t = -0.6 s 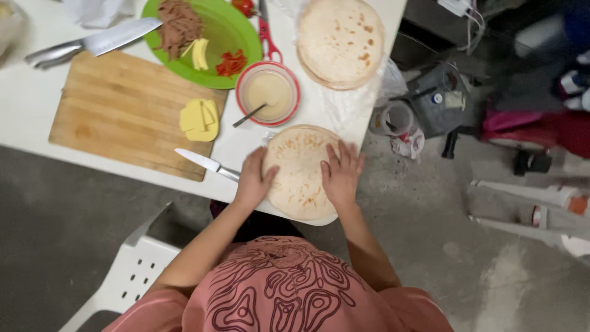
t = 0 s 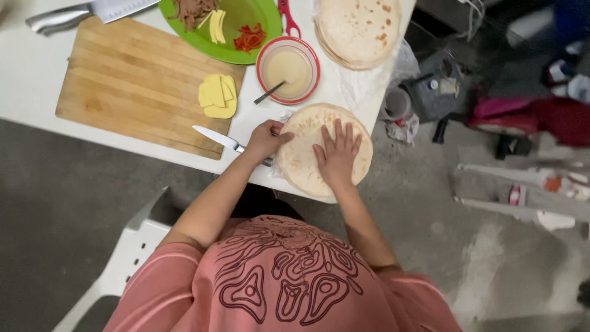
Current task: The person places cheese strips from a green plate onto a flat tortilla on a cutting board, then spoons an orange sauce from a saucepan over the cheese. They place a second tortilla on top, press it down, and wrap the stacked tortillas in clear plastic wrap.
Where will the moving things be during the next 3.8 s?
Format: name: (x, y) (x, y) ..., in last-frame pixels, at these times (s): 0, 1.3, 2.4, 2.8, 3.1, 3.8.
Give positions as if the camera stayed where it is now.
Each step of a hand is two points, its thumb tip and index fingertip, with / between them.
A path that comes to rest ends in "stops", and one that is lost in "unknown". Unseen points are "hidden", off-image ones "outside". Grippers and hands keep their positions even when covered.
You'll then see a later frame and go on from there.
tortilla with brown spots: (359, 22) (359, 22) (359, 22) (360, 20) (362, 18) (371, 30)
left hand: (290, 137)/(282, 129) (288, 138)/(281, 134) (168, 203)/(162, 200) (161, 226)/(156, 226) (165, 203)/(161, 200) (119, 99)/(122, 94)
right hand: (314, 149)/(323, 128) (371, 161)/(377, 161) (294, 10)/outside outside outside (337, 22)/(337, 19)

